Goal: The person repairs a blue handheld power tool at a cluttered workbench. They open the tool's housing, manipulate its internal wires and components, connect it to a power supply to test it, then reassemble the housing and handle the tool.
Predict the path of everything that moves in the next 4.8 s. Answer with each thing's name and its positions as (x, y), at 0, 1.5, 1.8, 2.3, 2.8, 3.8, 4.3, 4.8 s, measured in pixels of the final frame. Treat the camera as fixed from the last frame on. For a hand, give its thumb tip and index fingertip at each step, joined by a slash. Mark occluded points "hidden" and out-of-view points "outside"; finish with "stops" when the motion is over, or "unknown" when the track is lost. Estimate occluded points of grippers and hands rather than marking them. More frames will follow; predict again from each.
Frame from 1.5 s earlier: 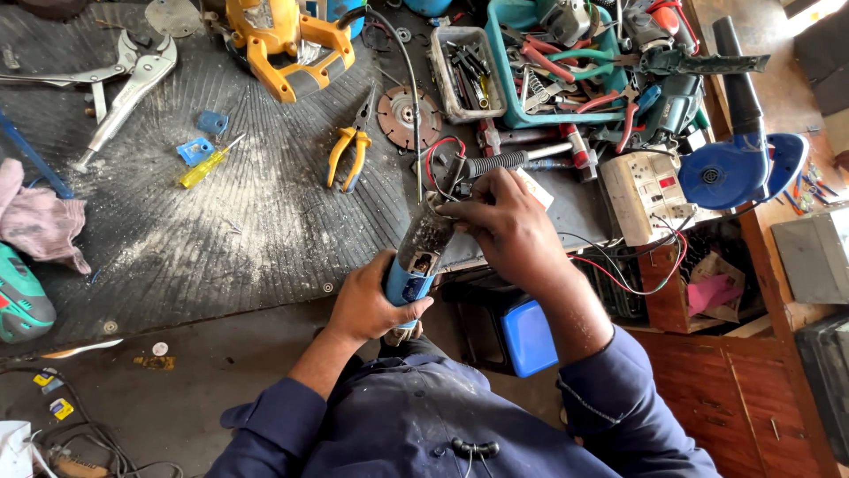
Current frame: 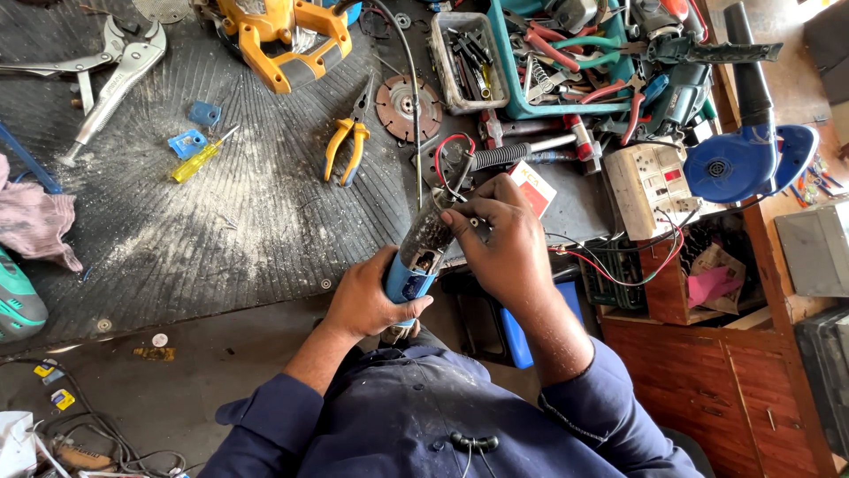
blue angle grinder: (418, 260) (407, 256) (408, 256) (405, 253) (370, 205) (392, 211) (375, 205) (372, 206)
red and black test wire: (617, 279) (617, 279) (617, 279) (617, 279) (456, 203) (464, 210) (478, 233) (478, 233)
left hand: (431, 303)/(411, 262) (421, 301)/(407, 260) (421, 298)/(408, 260) (421, 291)/(406, 259) (403, 226)/(375, 212) (425, 230)/(396, 218) (413, 219)/(376, 214) (410, 220)/(375, 218)
right hand: (447, 219)/(456, 211) (449, 217)/(445, 205) (445, 215)/(443, 202) (439, 210)/(435, 191) (449, 170)/(443, 145) (414, 118)/(399, 88) (432, 360)/(448, 356) (498, 415)/(501, 412)

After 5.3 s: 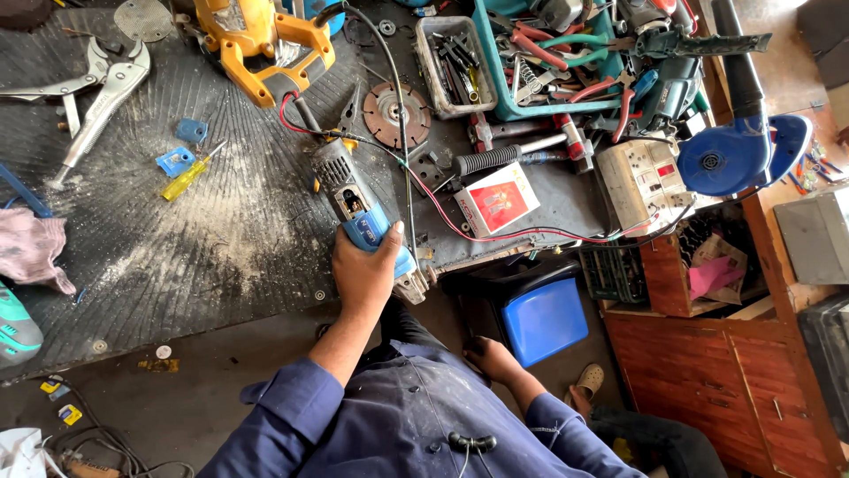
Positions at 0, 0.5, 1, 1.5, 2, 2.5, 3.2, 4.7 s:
red and black test wire: (472, 238) (472, 238) (472, 238) (472, 238) (472, 238) (472, 238) (472, 238) (456, 227)
right hand: (456, 349)/(458, 345) (475, 366)/(474, 363) (460, 357)/(464, 353) (463, 360)/(466, 357) (463, 358)/(464, 356) (463, 358)/(466, 355) (465, 339)/(472, 338) (452, 243)/(448, 228)

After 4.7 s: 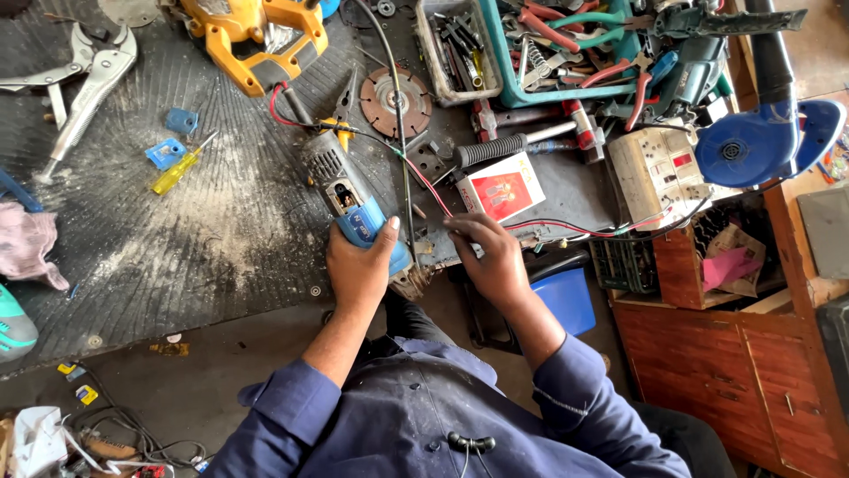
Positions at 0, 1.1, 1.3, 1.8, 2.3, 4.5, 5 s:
blue angle grinder: (356, 210) (342, 239) (263, 274) (258, 335) (162, 249) hidden hidden
red and black test wire: (458, 220) (573, 181) (488, 224) (431, 246) hidden hidden hidden
left hand: (394, 221)/(361, 217) (360, 271)/(340, 236) (267, 318)/(256, 243) (230, 384)/(246, 294) (161, 291)/(190, 277) unknown
right hand: (453, 237)/(449, 221) (602, 238)/(604, 233) (681, 261)/(682, 254) (529, 315)/(532, 312) (460, 278)/(459, 265) (336, 229)/(323, 204) (323, 246)/(320, 211)

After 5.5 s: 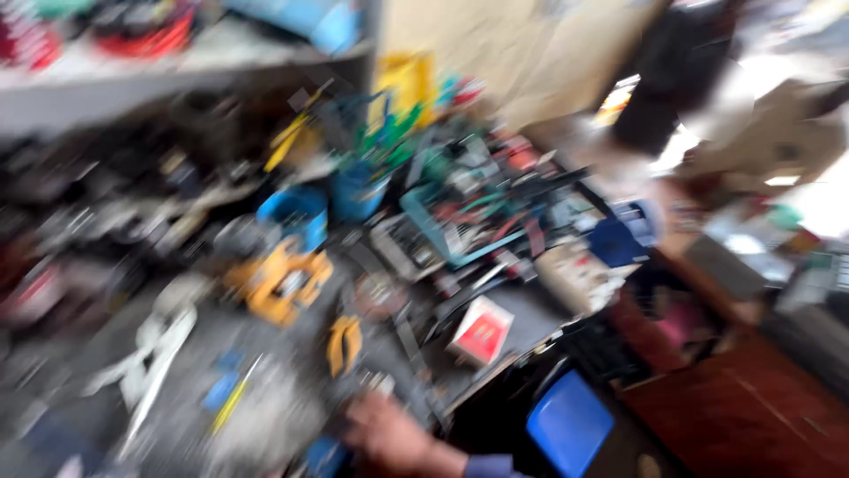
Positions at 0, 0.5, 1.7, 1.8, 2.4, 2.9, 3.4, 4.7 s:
blue angle grinder: (332, 445) (327, 465) outside outside outside outside outside outside
right hand: (352, 471)/(336, 428) (351, 475)/(328, 428) outside/(315, 471) outside/(314, 475) outside outside outside outside

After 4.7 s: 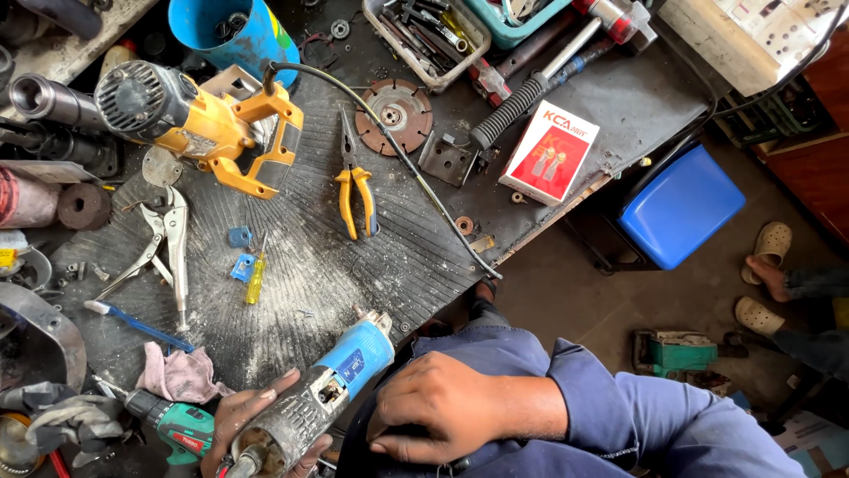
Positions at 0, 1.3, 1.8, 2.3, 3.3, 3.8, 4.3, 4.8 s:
blue angle grinder: (329, 388) hidden hidden hidden (325, 321) (324, 320) (315, 323) (328, 316)
small blue plastic cover: (243, 267) (243, 267) (243, 267) (243, 267) (241, 256) (249, 337) (241, 367) (243, 374)
right hand: (381, 451)/(385, 439) (351, 329)/(329, 293) (346, 304)/(329, 285) (370, 319)/(353, 306) (380, 324)/(360, 302) (349, 338)/(336, 319) (328, 354)/(315, 324) (324, 357)/(324, 324)

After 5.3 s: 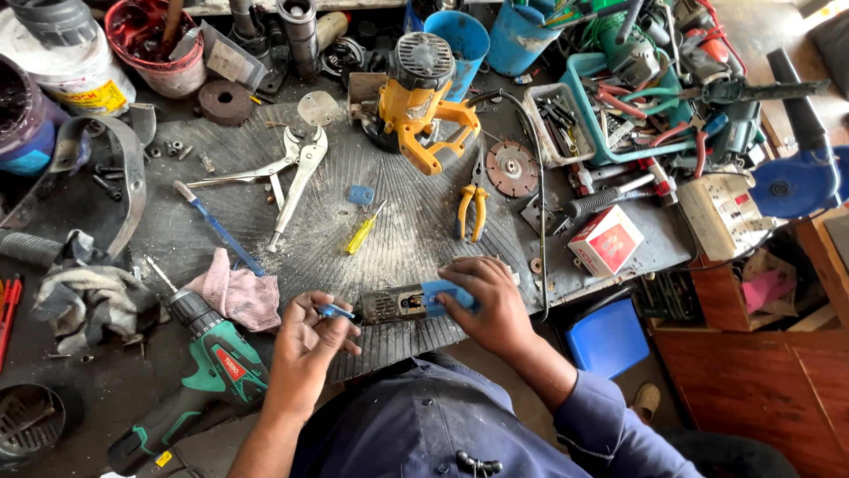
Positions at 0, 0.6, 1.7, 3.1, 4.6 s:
small blue plastic cover: (334, 312) (358, 304) (407, 305) (396, 309) (405, 307)
left hand: (336, 321)/(333, 303) (351, 311)/(356, 280) (403, 322)/(400, 288) (397, 326)/(383, 310) (393, 318)/(392, 310)
right hand: (440, 297)/(441, 269) (415, 302)/(413, 256) (441, 320)/(434, 291) (423, 328)/(417, 311) (419, 327)/(423, 310)

